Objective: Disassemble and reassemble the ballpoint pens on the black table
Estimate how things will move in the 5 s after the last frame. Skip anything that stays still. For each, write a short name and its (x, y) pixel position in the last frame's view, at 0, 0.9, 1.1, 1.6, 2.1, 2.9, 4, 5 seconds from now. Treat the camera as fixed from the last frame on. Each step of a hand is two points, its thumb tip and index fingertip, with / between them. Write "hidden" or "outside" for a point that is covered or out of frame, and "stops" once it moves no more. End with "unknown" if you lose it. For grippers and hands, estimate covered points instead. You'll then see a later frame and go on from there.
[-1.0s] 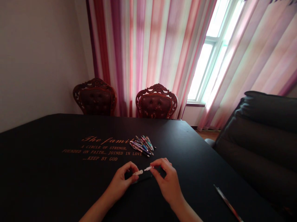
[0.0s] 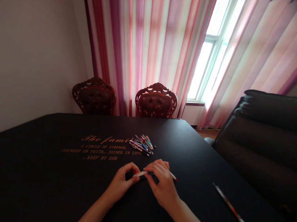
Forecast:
white pen upper barrel: (138, 175) (131, 161) (130, 162) (132, 167) (135, 171) (133, 172) (133, 171) (128, 162)
black ink refill: hidden (140, 177) (151, 163) (150, 167) (148, 170) (146, 171) (148, 168) hidden
left hand: (141, 178)/(140, 176) (134, 164)/(134, 161) (133, 164)/(133, 162) (135, 168)/(137, 167) (138, 174)/(140, 171) (140, 172)/(140, 174) (139, 170)/(139, 172) (133, 162)/(133, 165)
right hand: (148, 174)/(144, 172) (151, 177)/(149, 177) (158, 168)/(157, 170) (160, 168)/(157, 169) (157, 170)/(154, 171) (154, 170)/(153, 168) (162, 166)/(160, 168) unknown

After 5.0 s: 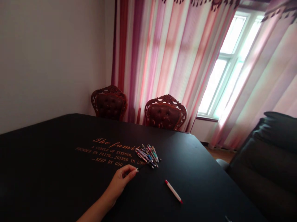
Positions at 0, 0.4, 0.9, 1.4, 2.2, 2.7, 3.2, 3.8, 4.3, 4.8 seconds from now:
white pen upper barrel: (133, 171) (133, 172) (132, 173) (132, 172) (136, 178) (137, 180) (139, 185) (142, 189) (143, 193) (142, 189)
white pen barrel with red ends: (174, 192) (174, 192) (174, 192) (174, 192) (175, 178) (172, 180) (168, 185) (164, 190) (162, 195) (162, 192)
black ink refill: hidden hidden hidden hidden (149, 175) (150, 178) (151, 184) hidden hidden hidden
left hand: (138, 171)/(137, 175) (138, 172)/(137, 175) (138, 172)/(137, 176) (137, 172)/(137, 175) (141, 178)/(139, 183) (143, 180)/(141, 185) (145, 184)/(144, 188) (149, 190)/(148, 193) (152, 197)/(149, 196) (150, 192)/(148, 193)

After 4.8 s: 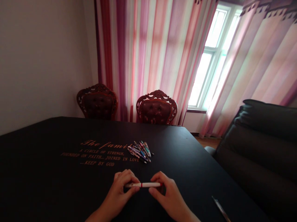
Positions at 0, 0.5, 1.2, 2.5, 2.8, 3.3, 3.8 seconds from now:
white pen upper barrel: (134, 185) (133, 185) (135, 180) (137, 177) (136, 176) stops
left hand: (142, 187)/(140, 188) (141, 186)/(140, 187) (139, 184)/(139, 174) (132, 170)/(138, 175) (129, 167)/(138, 173) stops
right hand: (151, 186)/(152, 191) (152, 188)/(153, 187) (155, 176)/(155, 196) (156, 174)/(155, 195) (153, 178)/(153, 191) (152, 179)/(152, 192) (152, 182)/(153, 187)

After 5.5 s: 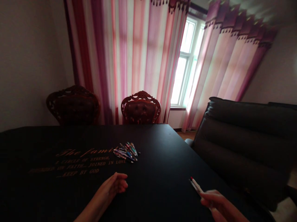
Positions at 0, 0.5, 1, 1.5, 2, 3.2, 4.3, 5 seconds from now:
left hand: (119, 172)/(126, 177) (118, 172)/(126, 179) (118, 172)/(125, 179) (116, 172)/(126, 179) (117, 173)/(126, 179) (127, 180)/(126, 180) (127, 185)/(120, 188) (128, 185)/(121, 187)

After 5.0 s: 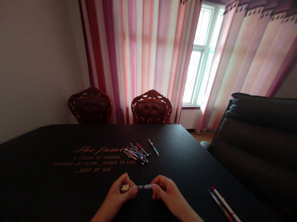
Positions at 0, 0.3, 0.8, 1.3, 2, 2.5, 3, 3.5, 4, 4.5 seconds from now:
grey pen grip barrel: (149, 187) (150, 188) (162, 180) (167, 181) (160, 186) (155, 191) (155, 191) (156, 191) (166, 179) (159, 186)
white ink refill: hidden hidden (150, 183) (157, 195) (149, 197) (143, 200) (141, 200) (144, 198) (143, 198) (137, 203)
left hand: (139, 189)/(132, 189) (139, 190)/(132, 191) (135, 186)/(128, 186) (133, 195)/(132, 195) (133, 190)/(131, 190) (127, 186)/(126, 186) (135, 195)/(140, 194) (137, 199)/(137, 196) (133, 205)/(134, 203) (133, 198)/(134, 197)
right hand: (151, 189)/(151, 188) (152, 186)/(151, 187) (161, 175)/(162, 179) (164, 173)/(167, 180) (160, 180)/(160, 184) (157, 191)/(155, 190) (147, 203)/(140, 195) (158, 198)/(152, 191) (168, 182)/(165, 180) (161, 189)/(156, 187)

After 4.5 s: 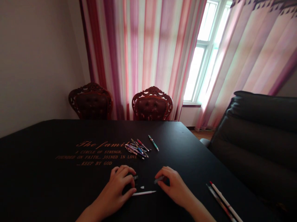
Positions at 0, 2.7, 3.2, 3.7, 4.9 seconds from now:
patterned pen barrel with yellow charm: (135, 178) (126, 168) (125, 169) (132, 176) (134, 176)
grey pen grip barrel: (159, 179) hidden (153, 185) stops
small white click mechanism piece: (142, 187) (142, 187) (142, 187) (142, 187) (140, 174)
left hand: (134, 190)/(135, 189) (126, 170)/(126, 173) (125, 172)/(128, 172) (131, 179)/(135, 179) (133, 178)/(137, 180)
right hand: (161, 182)/(157, 181) (138, 202)/(137, 202) (140, 184)/(136, 186) (145, 174)/(140, 175) (149, 174)/(144, 177)

